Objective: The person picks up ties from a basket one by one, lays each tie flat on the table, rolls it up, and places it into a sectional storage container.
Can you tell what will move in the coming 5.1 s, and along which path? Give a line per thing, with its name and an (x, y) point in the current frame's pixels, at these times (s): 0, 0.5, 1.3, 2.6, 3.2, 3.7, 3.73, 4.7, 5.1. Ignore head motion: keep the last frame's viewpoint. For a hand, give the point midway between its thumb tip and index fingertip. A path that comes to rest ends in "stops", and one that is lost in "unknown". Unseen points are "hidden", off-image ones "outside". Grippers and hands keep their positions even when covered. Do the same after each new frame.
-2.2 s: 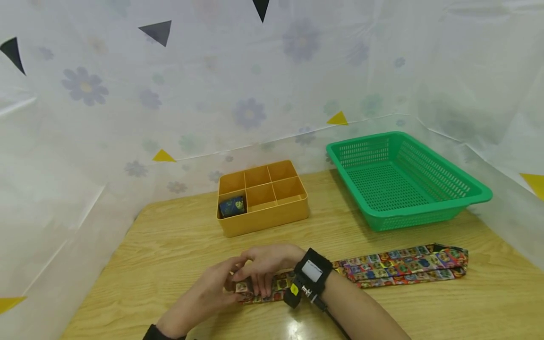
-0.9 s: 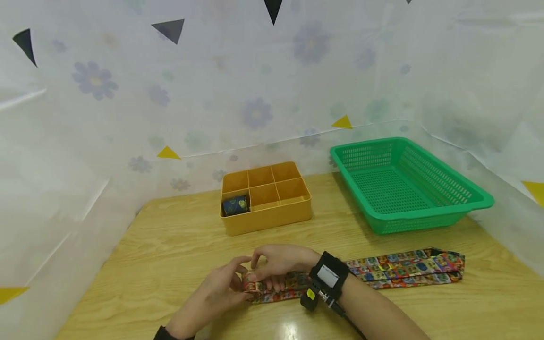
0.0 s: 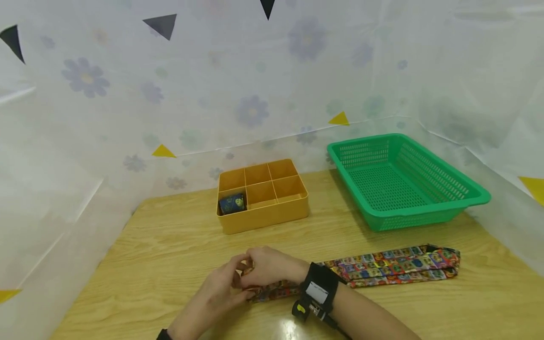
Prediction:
colorful patterned tie: (354, 270) (351, 269) (350, 268) (353, 267) (351, 267) (349, 266) (349, 266) (298, 282) (295, 285)

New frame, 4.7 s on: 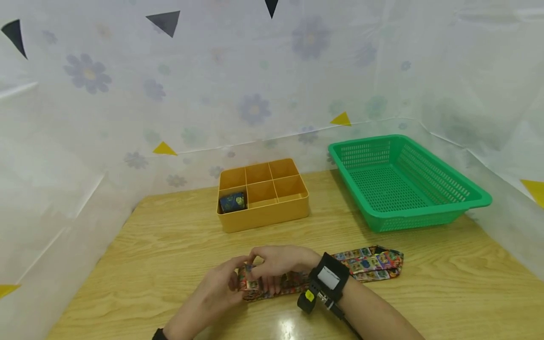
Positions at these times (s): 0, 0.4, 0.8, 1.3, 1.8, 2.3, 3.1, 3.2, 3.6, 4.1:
colorful patterned tie: (298, 281) (294, 284) (295, 284) (294, 283) (295, 282) (289, 287) (290, 282) (288, 282) (288, 284) (282, 288)

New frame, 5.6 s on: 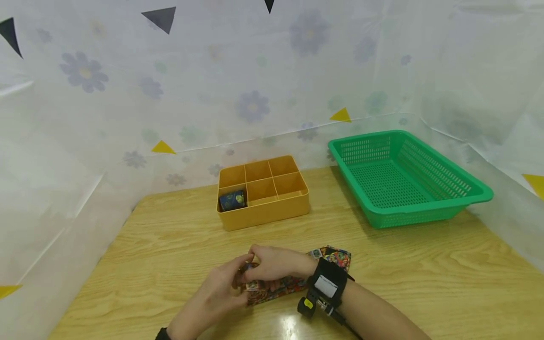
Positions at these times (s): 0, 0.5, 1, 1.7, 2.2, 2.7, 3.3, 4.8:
colorful patterned tie: (280, 287) (279, 286) (271, 289) (270, 290) (267, 288) stops

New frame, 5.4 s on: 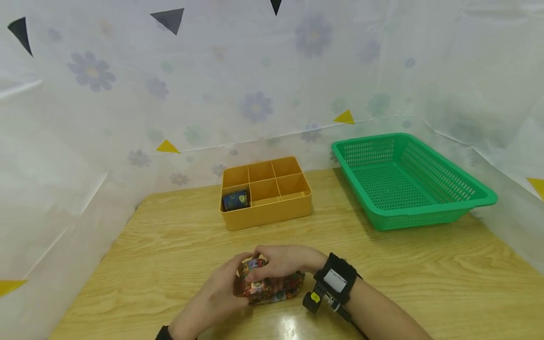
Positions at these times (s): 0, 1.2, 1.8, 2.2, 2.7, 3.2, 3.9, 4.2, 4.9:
colorful patterned tie: (264, 285) (262, 282) (259, 282) (261, 285) (262, 283) (258, 270) (249, 252) (252, 242) (253, 198)
left hand: (251, 276) (257, 274) (254, 273) (257, 272) (261, 278) (251, 261) (250, 247) (257, 240) (257, 200)
right hand: (251, 270) (255, 266) (260, 268) (253, 268) (256, 269) (257, 256) (256, 243) (259, 233) (286, 196)

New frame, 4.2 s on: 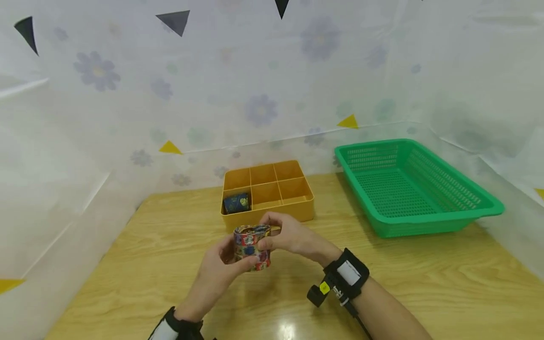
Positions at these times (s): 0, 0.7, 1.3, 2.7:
colorful patterned tie: (252, 246) (254, 201) (266, 190) hidden
left hand: (257, 244) (258, 203) (268, 193) unknown
right hand: (259, 237) (287, 200) (307, 188) unknown

